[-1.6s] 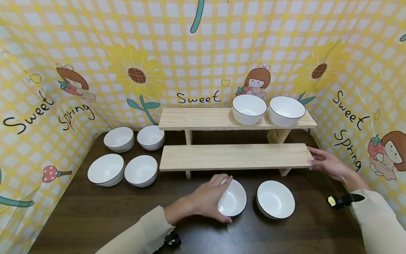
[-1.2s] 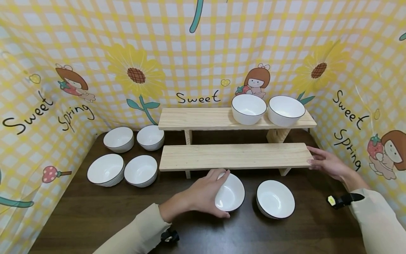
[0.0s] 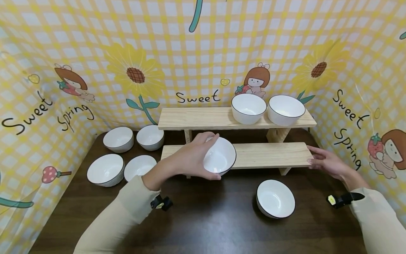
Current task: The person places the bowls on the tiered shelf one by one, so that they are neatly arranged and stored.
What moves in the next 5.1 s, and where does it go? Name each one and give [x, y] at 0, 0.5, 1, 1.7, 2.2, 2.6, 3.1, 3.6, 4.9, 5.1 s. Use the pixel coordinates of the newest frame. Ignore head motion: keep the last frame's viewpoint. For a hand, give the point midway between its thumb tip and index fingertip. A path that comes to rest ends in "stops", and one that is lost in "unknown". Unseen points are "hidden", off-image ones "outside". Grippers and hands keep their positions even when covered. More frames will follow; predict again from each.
white bowl with black rim: [219, 157] [215, 143] [213, 130] [211, 115] [211, 112] [212, 110] stops
left hand: [213, 154] [210, 141] [207, 127] [207, 112] [209, 109] [211, 108] [212, 108] [213, 108] [212, 103] [213, 99]

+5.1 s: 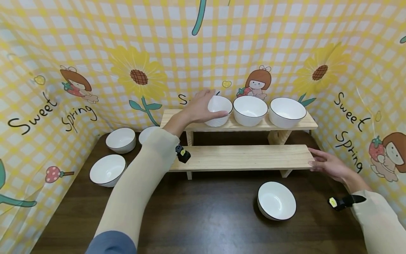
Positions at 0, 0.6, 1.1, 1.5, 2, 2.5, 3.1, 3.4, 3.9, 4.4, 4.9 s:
left hand: [214, 101] [212, 105] [214, 119] [215, 130] [222, 147] [229, 160] [243, 174] [250, 180] [259, 188] [266, 190] [270, 191]

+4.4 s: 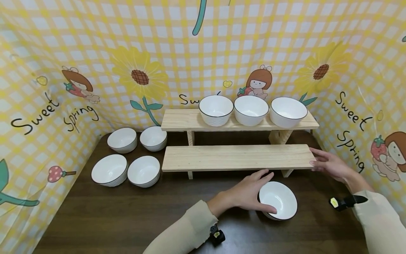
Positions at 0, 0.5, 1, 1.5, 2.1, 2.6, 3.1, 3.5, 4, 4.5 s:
white bowl with black rim: [278, 201] [278, 201] [278, 201] [278, 202] [279, 202] [279, 201] [278, 203] [276, 203] [271, 203] [262, 199]
left hand: [267, 189] [271, 190] [272, 196] [271, 198] [272, 199] [272, 198] [271, 199] [269, 199] [264, 200] [254, 196]

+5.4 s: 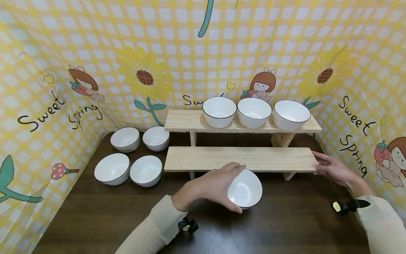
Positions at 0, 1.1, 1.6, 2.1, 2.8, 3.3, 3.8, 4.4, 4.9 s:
white bowl with black rim: [244, 189] [212, 169] [198, 156] [189, 143] [183, 127] [182, 118] [183, 114] stops
left hand: [237, 186] [206, 166] [192, 153] [183, 141] [179, 123] [177, 115] [178, 110] [180, 108] [181, 107]

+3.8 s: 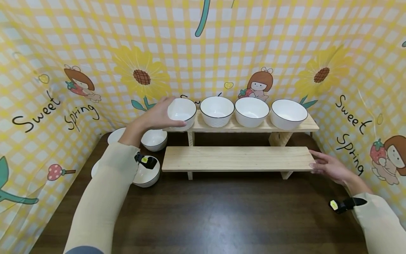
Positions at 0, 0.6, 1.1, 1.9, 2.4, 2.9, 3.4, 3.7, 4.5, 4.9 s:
left hand: [176, 110] [177, 107] [178, 106] [179, 106] [178, 102] [168, 100] [146, 113] [131, 124] [101, 152] [97, 162]

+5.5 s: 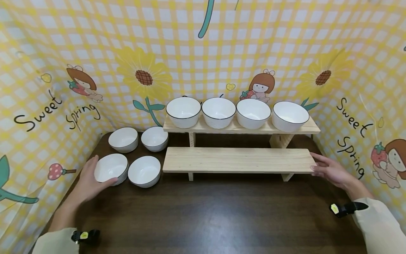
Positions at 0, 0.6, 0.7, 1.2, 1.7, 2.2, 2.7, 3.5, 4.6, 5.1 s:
white bowl with black rim: [111, 169] [115, 168] [115, 169] [116, 168] [116, 167] [112, 166] [115, 163] [140, 159] [159, 155] [174, 153]
left hand: [102, 166] [107, 162] [107, 163] [108, 165] [107, 165] [103, 163] [104, 161] [120, 158] [150, 154] [164, 152]

